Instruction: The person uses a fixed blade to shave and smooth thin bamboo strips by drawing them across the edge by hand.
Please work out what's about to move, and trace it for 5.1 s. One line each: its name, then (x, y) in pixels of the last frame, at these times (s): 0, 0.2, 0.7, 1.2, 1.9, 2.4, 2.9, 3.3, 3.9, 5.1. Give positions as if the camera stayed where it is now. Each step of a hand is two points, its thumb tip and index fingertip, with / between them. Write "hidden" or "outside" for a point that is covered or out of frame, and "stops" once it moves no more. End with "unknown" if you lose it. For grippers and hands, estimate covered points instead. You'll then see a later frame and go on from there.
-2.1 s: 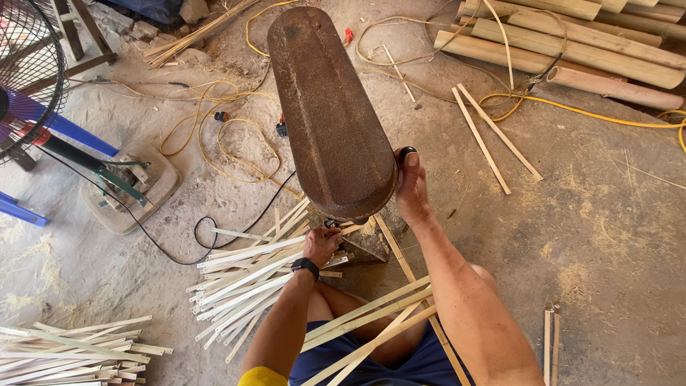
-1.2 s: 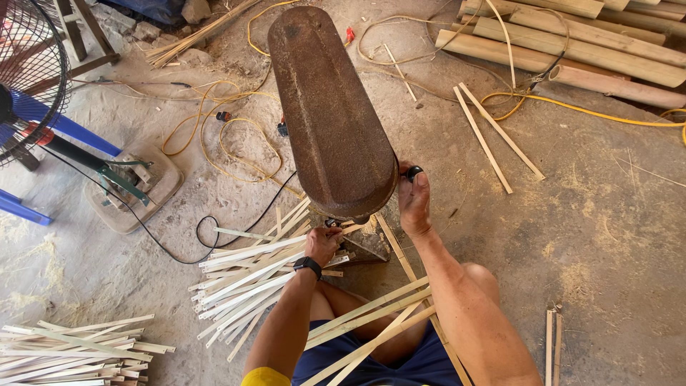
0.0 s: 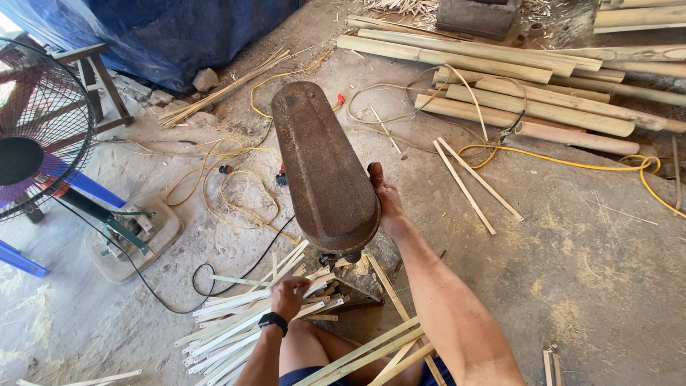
drill press feed lever with black knob: (373, 169) (373, 169) (374, 171) (376, 164) (382, 165) (385, 171) (395, 194) (400, 200) (405, 214) (386, 168)
thin bamboo strip: (359, 351) (359, 351) (341, 337) (312, 291) (299, 284) (301, 285) (297, 284) (299, 283) (299, 282) hidden
thin bamboo strip: (366, 359) (366, 359) (366, 359) (366, 359) (366, 359) (366, 359) (366, 359) (366, 359) (366, 359) (344, 344)
thin bamboo strip: hidden hidden hidden hidden (358, 358) (358, 358) (358, 358) (358, 358) (358, 358) (326, 357)
left hand: (309, 285)/(309, 279) (330, 302)/(331, 295) (358, 323)/(363, 318) (327, 280)/(327, 275) (322, 271)/(321, 269) (325, 272)/(322, 271) (332, 266)/(326, 269) (335, 265)/(328, 270) (337, 265)/(327, 271) (376, 321)/(380, 316)
right hand: (378, 169)/(368, 197) (379, 171)/(363, 196) (380, 171)/(360, 193) (383, 163)/(364, 185) (389, 169)/(369, 185) (387, 177)/(368, 199) (399, 198)/(383, 196) (409, 199)/(386, 200) (412, 208)/(388, 204) (392, 161)/(376, 185)

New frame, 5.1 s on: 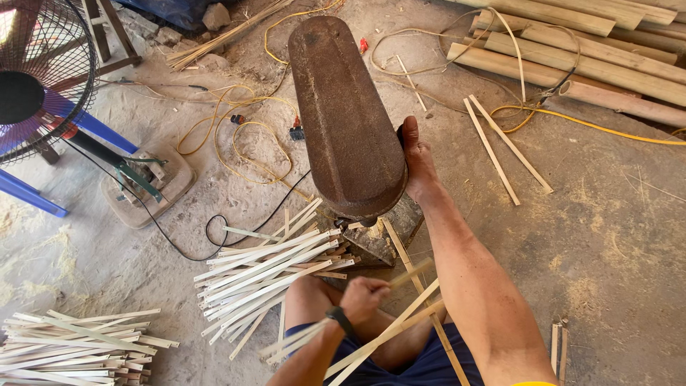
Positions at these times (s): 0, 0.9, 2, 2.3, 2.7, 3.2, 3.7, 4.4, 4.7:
drill press feed lever with black knob: (404, 132) (403, 131) (412, 166) (415, 169) (416, 174) (398, 130) (401, 129) (401, 131) (409, 143)
thin bamboo strip: (350, 311) (309, 252) (306, 249) (308, 248) (307, 247) (299, 247) hidden hidden hidden
thin bamboo strip: (332, 322) (345, 295) (345, 295) (345, 295) (345, 295) (345, 295) (321, 296) (308, 248) (308, 248)
left hand: (385, 291)/(389, 286) (335, 239)/(333, 238) (343, 235)/(337, 237) (345, 235)/(339, 236) (344, 234)/(338, 236) (326, 236)/(322, 232) (374, 271)/(377, 270) (345, 234)/(338, 236) (347, 233)/(339, 236)
right hand: (412, 123)/(392, 151) (411, 123)/(396, 150) (425, 163)/(397, 174) (430, 167)/(402, 176) (425, 166)/(399, 170) (407, 121)/(392, 131) (410, 121)/(390, 133) (408, 123)/(387, 149) (420, 139)/(401, 165)

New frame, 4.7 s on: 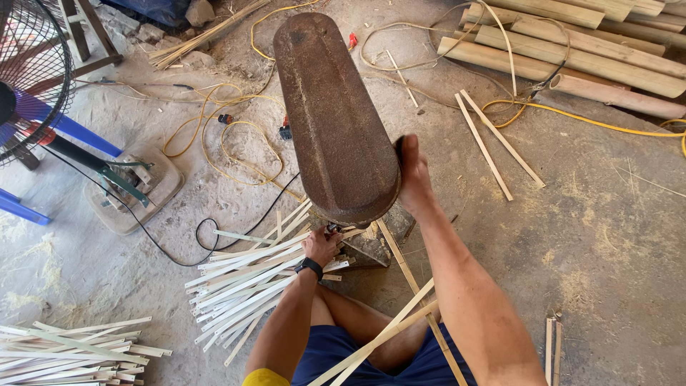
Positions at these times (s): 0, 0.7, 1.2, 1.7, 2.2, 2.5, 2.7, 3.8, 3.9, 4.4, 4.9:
drill press feed lever with black knob: (402, 144) (413, 176) (405, 159) (393, 130) (391, 129) (391, 129) (390, 130) (395, 129) (395, 130) (396, 131) (402, 143)
thin bamboo strip: (302, 250) (304, 251) (303, 251) (276, 261) hidden hidden hidden hidden hidden hidden hidden
thin bamboo strip: (383, 332) (383, 332) (383, 332) (383, 332) (375, 323) (349, 324) (336, 309) (304, 265) (303, 264) (302, 254) (302, 254)
thin bamboo strip: (369, 346) (369, 346) (369, 346) (369, 346) (370, 334) (340, 331) (341, 322) (300, 318) stops
left hand: (341, 235)/(333, 237) (342, 235)/(335, 235) (341, 236)/(335, 236) (328, 245)/(321, 237) (390, 303)/(390, 306) (388, 294)/(388, 290) (383, 290)/(386, 282) (332, 245)/(323, 251) (332, 245)/(330, 248) (338, 234)/(327, 240) (337, 235)/(329, 238)
right hand: (412, 139)/(394, 166) (425, 174)/(398, 175) (411, 154)/(396, 162) (401, 121)/(377, 148) (399, 126)/(379, 154) (399, 126)/(381, 155) (397, 128)/(382, 159) (402, 128)/(382, 156) (403, 130)/(381, 156) (403, 130)/(381, 154) (411, 144)/(390, 166)

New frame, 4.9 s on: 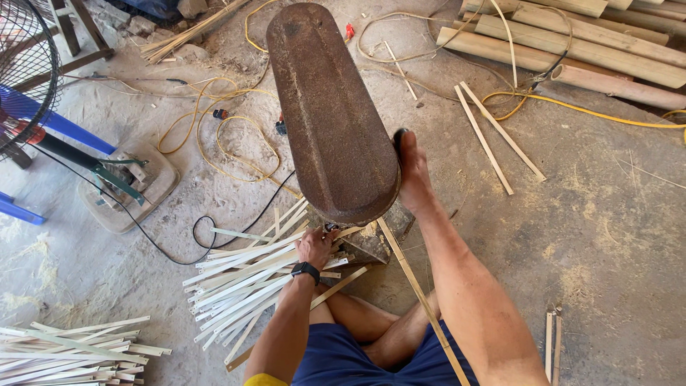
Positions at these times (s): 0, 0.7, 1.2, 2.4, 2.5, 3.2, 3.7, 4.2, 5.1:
drill press feed lever with black knob: (400, 138) (409, 163) (414, 173) (391, 122) (390, 120) (390, 120) (390, 123) (396, 129) (408, 164)
thin bamboo strip: (300, 251) (300, 250) (301, 249) (263, 253) hidden hidden hidden hidden hidden
thin bamboo strip: (297, 317) (297, 317) (297, 317) (297, 317) (297, 317) (305, 278) (298, 250) stops
left hand: (335, 231)/(327, 235) (338, 229)/(329, 241) (340, 228)/(327, 239) (315, 235)/(305, 230) (335, 255)/(332, 254) (324, 268)/(330, 262) (323, 240)/(322, 235) (323, 236)/(323, 232) (339, 231)/(329, 233)
right hand: (409, 139)/(388, 162) (416, 163)/(395, 165) (420, 173)/(401, 172) (402, 116)/(378, 128) (403, 118)/(379, 127) (401, 121)/(382, 146) (400, 122)/(376, 141) (406, 129)/(383, 146) (419, 157)/(399, 170)

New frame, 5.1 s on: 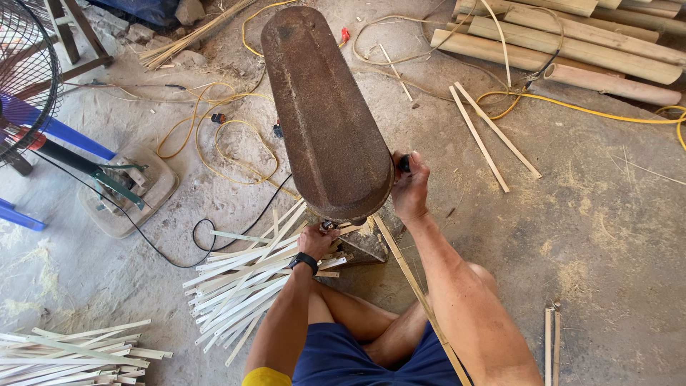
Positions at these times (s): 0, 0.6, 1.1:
drill press feed lever with black knob: (404, 163) (409, 179) (383, 120)
right hand: (415, 156)/(395, 169) (415, 174)/(397, 170) (393, 109)/(374, 120)

